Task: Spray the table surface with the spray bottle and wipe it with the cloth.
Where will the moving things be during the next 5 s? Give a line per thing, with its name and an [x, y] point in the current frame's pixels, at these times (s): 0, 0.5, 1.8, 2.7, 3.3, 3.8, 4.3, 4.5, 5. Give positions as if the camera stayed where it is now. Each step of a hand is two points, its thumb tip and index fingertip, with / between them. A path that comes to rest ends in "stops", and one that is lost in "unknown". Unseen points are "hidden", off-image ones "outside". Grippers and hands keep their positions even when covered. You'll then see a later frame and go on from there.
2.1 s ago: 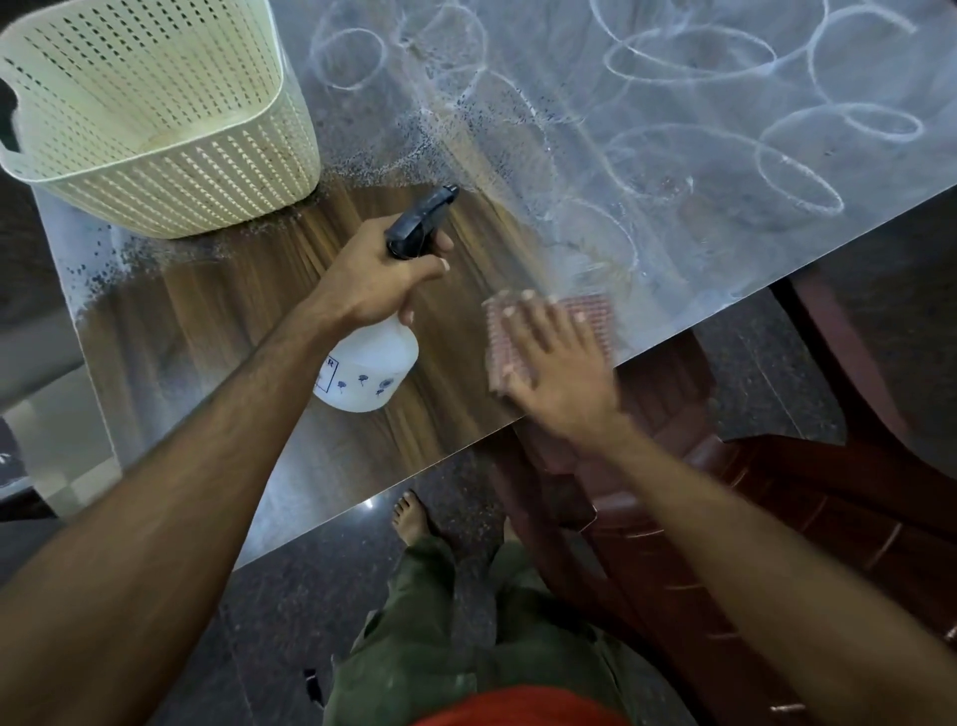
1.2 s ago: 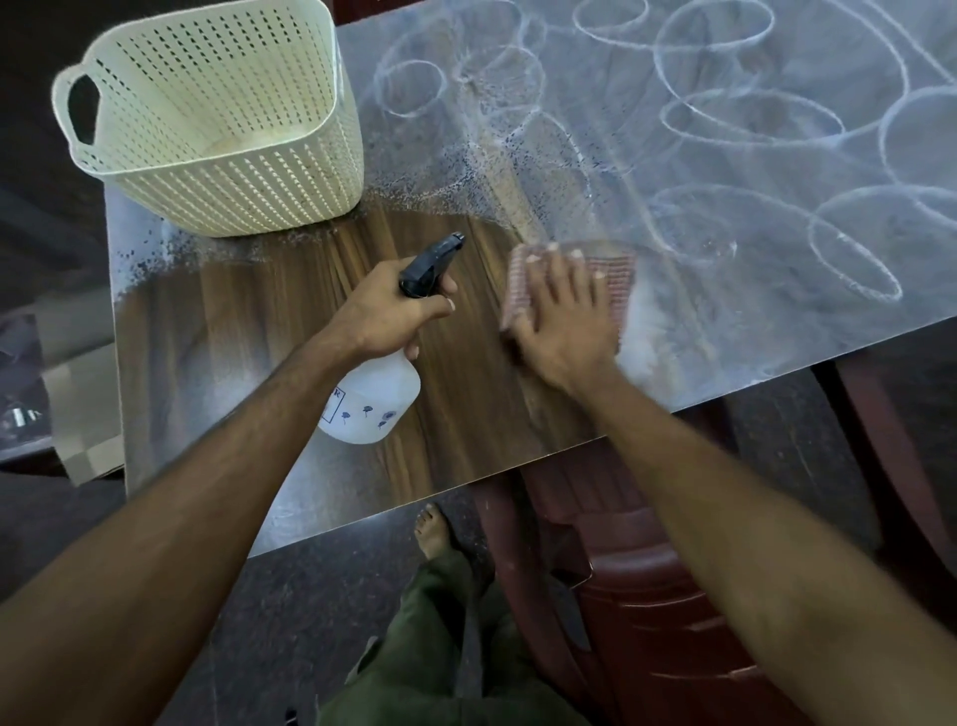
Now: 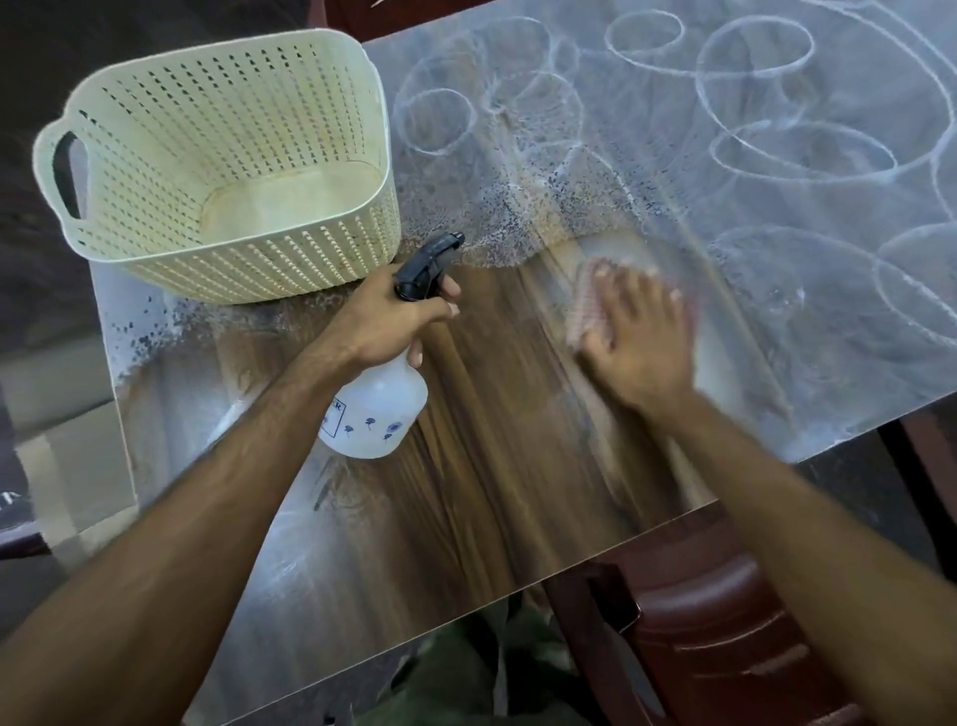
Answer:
white spray bottle with black nozzle: [384, 377] [369, 368] [574, 480] [610, 531] [700, 568] [835, 638] [798, 552] [803, 547] [883, 461]
red and white checkered cloth: [630, 311] [503, 339] [687, 444] [836, 382] [803, 402] [834, 394] [837, 394] [843, 393] [880, 353]
left hand: [454, 306]/[453, 299] [440, 296]/[442, 284] [662, 406]/[655, 393] [699, 451]/[690, 436] [786, 475]/[773, 459] [899, 518]/[882, 502] [859, 453]/[838, 441] [858, 444]/[836, 431] [901, 350]/[895, 364]
right hand: [587, 327]/[607, 275] [465, 373]/[468, 315] [649, 480]/[645, 415] [787, 390]/[804, 334] [755, 421]/[765, 361] [795, 425]/[795, 360] [801, 425]/[795, 361] [812, 429]/[797, 362] [869, 394]/[830, 331]

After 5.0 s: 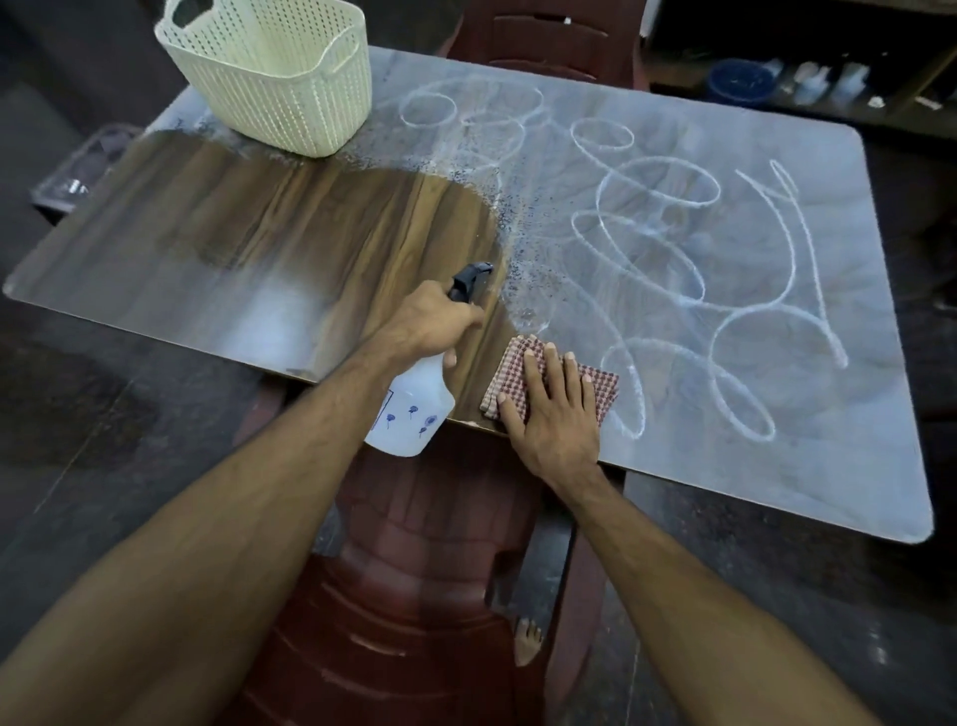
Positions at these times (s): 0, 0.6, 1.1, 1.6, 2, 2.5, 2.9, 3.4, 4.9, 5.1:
white spray bottle with black nozzle: [420, 383] [469, 378] [414, 434] [386, 424] [389, 402] [441, 355] [448, 340] [447, 326] [521, 313] [531, 314]
red and white checkered cloth: [549, 386] [559, 384] [623, 350] [562, 395] [526, 390] [523, 351] [587, 250] [600, 235] [610, 262] [677, 289]
left hand: [480, 317]/[471, 325] [536, 315]/[528, 321] [470, 362]/[469, 350] [442, 350]/[442, 339] [443, 333]/[444, 323] [485, 285]/[483, 280] [485, 270]/[481, 265] [479, 258]/[476, 254] [561, 249]/[555, 244] [574, 250]/[569, 244]
right hand: [506, 396]/[534, 355] [514, 400]/[537, 360] [579, 357]/[604, 318] [522, 414]/[536, 365] [489, 413]/[500, 363] [491, 379]/[488, 329] [549, 259]/[562, 225] [568, 246]/[576, 214] [578, 280]/[580, 241] [646, 307]/[641, 270]

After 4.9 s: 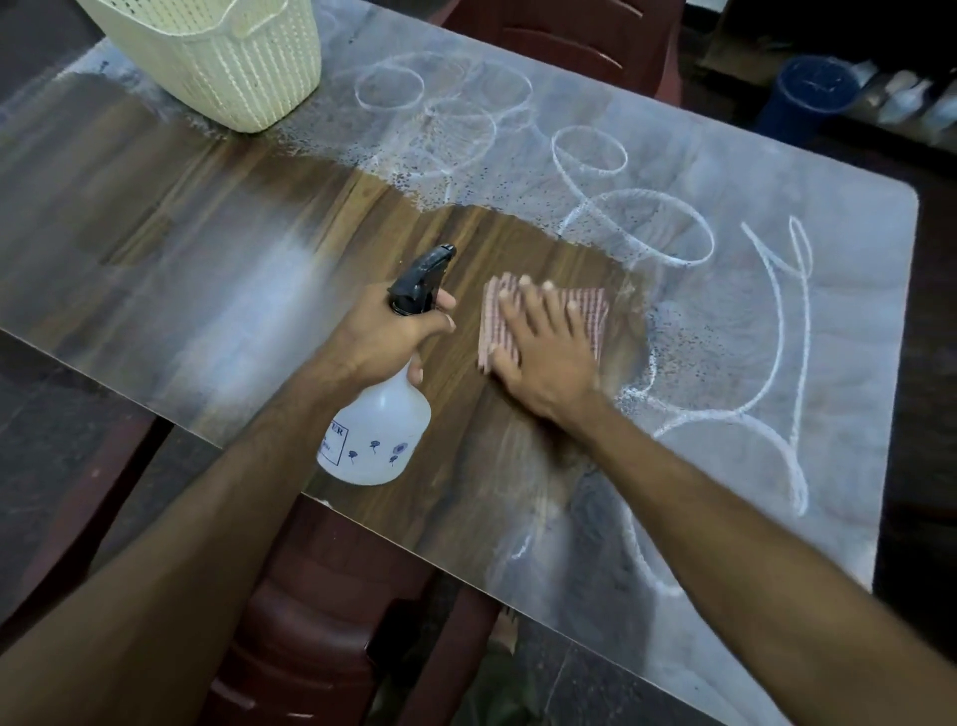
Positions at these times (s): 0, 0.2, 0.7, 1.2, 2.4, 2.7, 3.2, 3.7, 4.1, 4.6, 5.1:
white spray bottle with black nozzle: [383, 395] [390, 402] [397, 441] [362, 499] [309, 638] [328, 647] [343, 643] [396, 651] [465, 628] [576, 512] [600, 532]
red and white checkered cloth: [543, 325] [613, 375] [570, 403] [571, 395] [514, 508] [610, 565] [600, 585] [597, 585] [719, 573] stops
left hand: [449, 321]/[449, 310] [461, 327]/[462, 315] [466, 366]/[467, 353] [431, 414]/[432, 404] [390, 552]/[392, 532] [412, 563]/[413, 543] [429, 564]/[431, 544] [491, 577]/[491, 553] [564, 565]/[567, 554] [680, 454]/[667, 461] [711, 487]/[696, 487]
right hand: [498, 342]/[515, 291] [568, 393]/[581, 340] [523, 426]/[534, 366] [521, 418]/[537, 362] [458, 536]/[481, 464] [555, 583]/[576, 507] [540, 609]/[558, 536] [539, 607]/[562, 535] [657, 570]/[690, 510] stops

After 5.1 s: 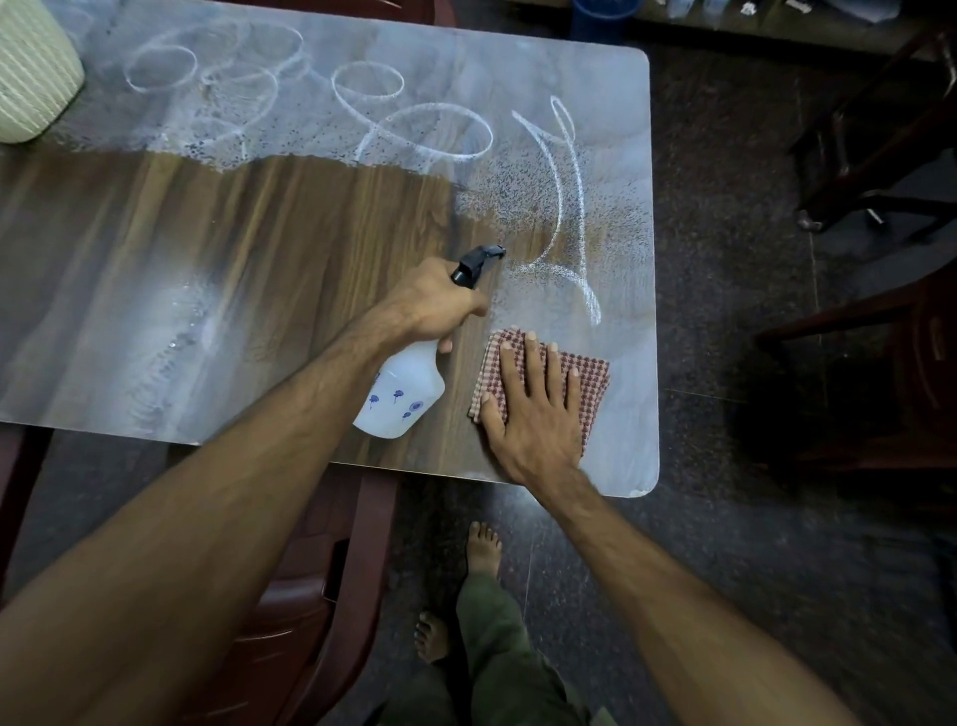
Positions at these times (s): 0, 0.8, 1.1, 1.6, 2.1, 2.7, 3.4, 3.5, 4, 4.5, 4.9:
white spray bottle with black nozzle: [411, 368] [358, 416] [353, 421] [345, 378] [359, 320] [350, 293] [339, 330] [343, 337] [325, 431] [323, 478] [366, 472]
red and white checkered cloth: [538, 385] [589, 348] [512, 426] [491, 344] [550, 245] [532, 196] [485, 234] [456, 291] [538, 362] [585, 413] [572, 468]
left hand: [485, 304]/[473, 307] [431, 352]/[434, 342] [429, 357]/[432, 347] [415, 312]/[419, 304] [421, 256]/[422, 250] [403, 228]/[403, 221] [392, 260]/[392, 254] [399, 268]/[399, 263] [394, 359]/[394, 348] [399, 406]/[402, 392] [446, 407]/[449, 391]
right hand: [491, 397]/[512, 348] [536, 354]/[570, 311] [465, 452]/[481, 393] [447, 363]/[464, 310] [502, 249]/[531, 214] [485, 200]/[510, 167] [438, 251]/[456, 208] [414, 317]/[424, 268] [486, 374]/[512, 325] [531, 421]/[558, 370] [523, 485]/[543, 428]

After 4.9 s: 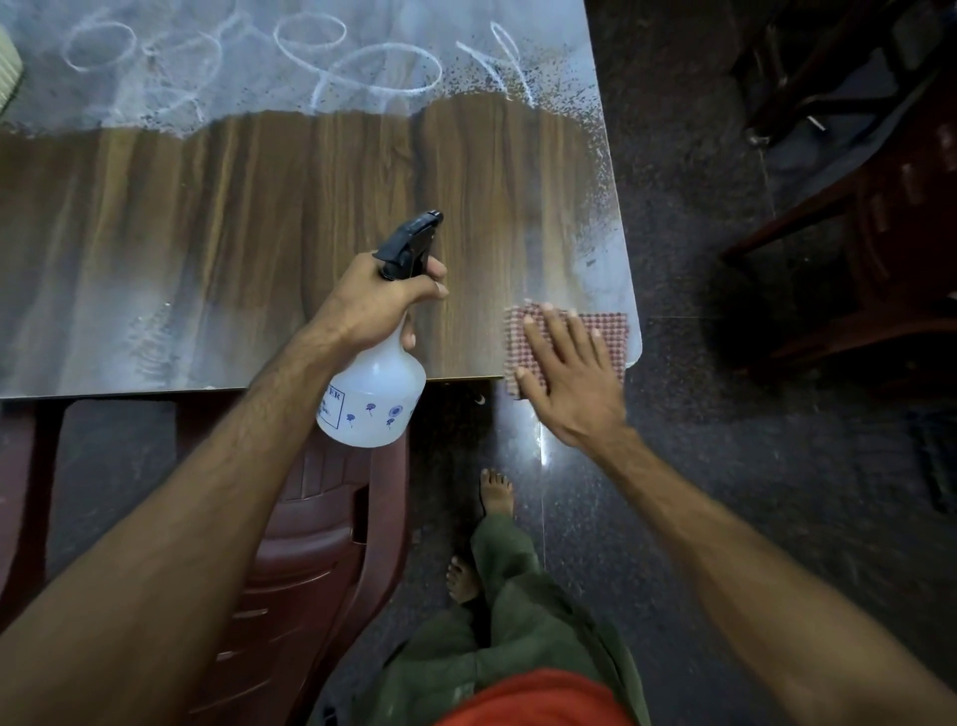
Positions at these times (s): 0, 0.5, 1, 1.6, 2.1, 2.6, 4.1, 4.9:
white spray bottle with black nozzle: [378, 361] [411, 353] [439, 300] [469, 243] [477, 249] [485, 218] [453, 139] [409, 135]
red and white checkered cloth: [564, 350] [580, 335] [583, 254] [600, 210] [609, 259] [596, 243] [585, 206] [575, 101]
left hand: [441, 289]/[441, 279] [479, 285]/[479, 276] [501, 235]/[500, 230] [525, 178]/[523, 175] [533, 185]/[529, 180] [535, 152]/[531, 151] [479, 64]/[473, 74] [433, 60]/[429, 63]
right hand: [522, 372]/[532, 322] [534, 353]/[551, 308] [538, 266]/[558, 225] [567, 221]/[582, 182] [577, 273]/[588, 230] [562, 263]/[568, 221] [552, 226]/[556, 183] [543, 104]/[554, 75]

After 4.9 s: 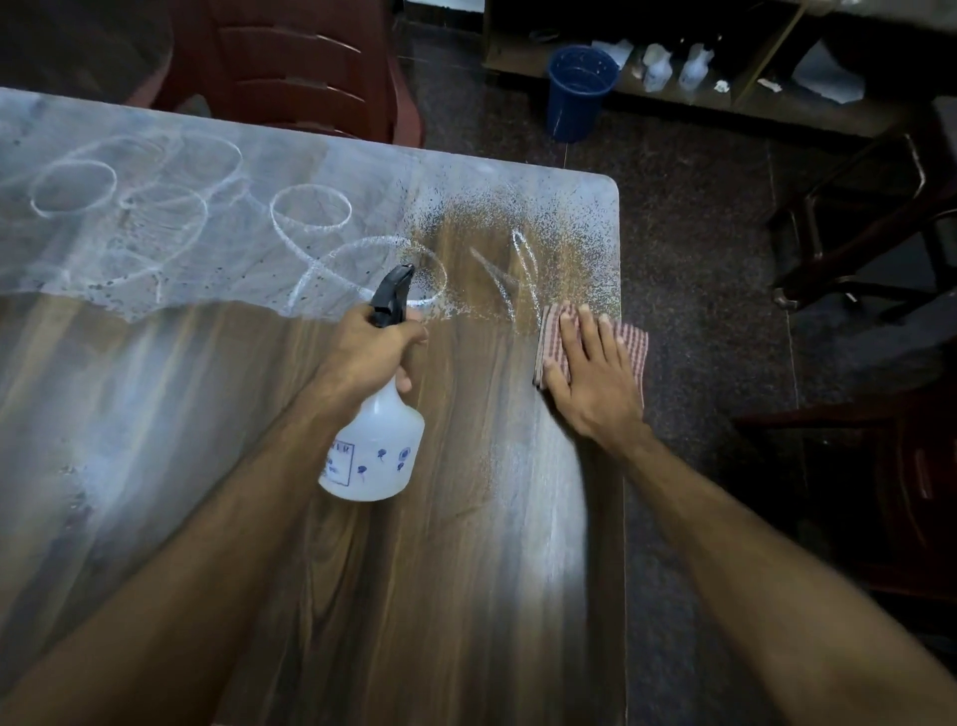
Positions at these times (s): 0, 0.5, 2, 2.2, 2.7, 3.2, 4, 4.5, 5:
white spray bottle with black nozzle: [377, 412] [436, 418] [373, 455] [349, 465] [321, 469] [402, 401] [495, 327] [506, 308] [514, 298]
red and white checkered cloth: [592, 356] [583, 381] [522, 311] [445, 289] [454, 277] [511, 299] [580, 197] [606, 214] [586, 257]
left hand: [423, 330]/[420, 324] [467, 323]/[463, 313] [389, 354]/[380, 346] [364, 363]/[356, 355] [332, 367]/[327, 358] [406, 305]/[393, 299] [501, 248]/[494, 239] [510, 229]/[505, 221] [522, 222]/[515, 218]
right hand: [553, 358]/[573, 314] [546, 411]/[542, 360] [488, 340]/[487, 289] [401, 316]/[409, 268] [420, 303]/[420, 257] [491, 330]/[470, 287] [552, 214]/[552, 182] [581, 231]/[578, 195] [564, 288]/[548, 246]

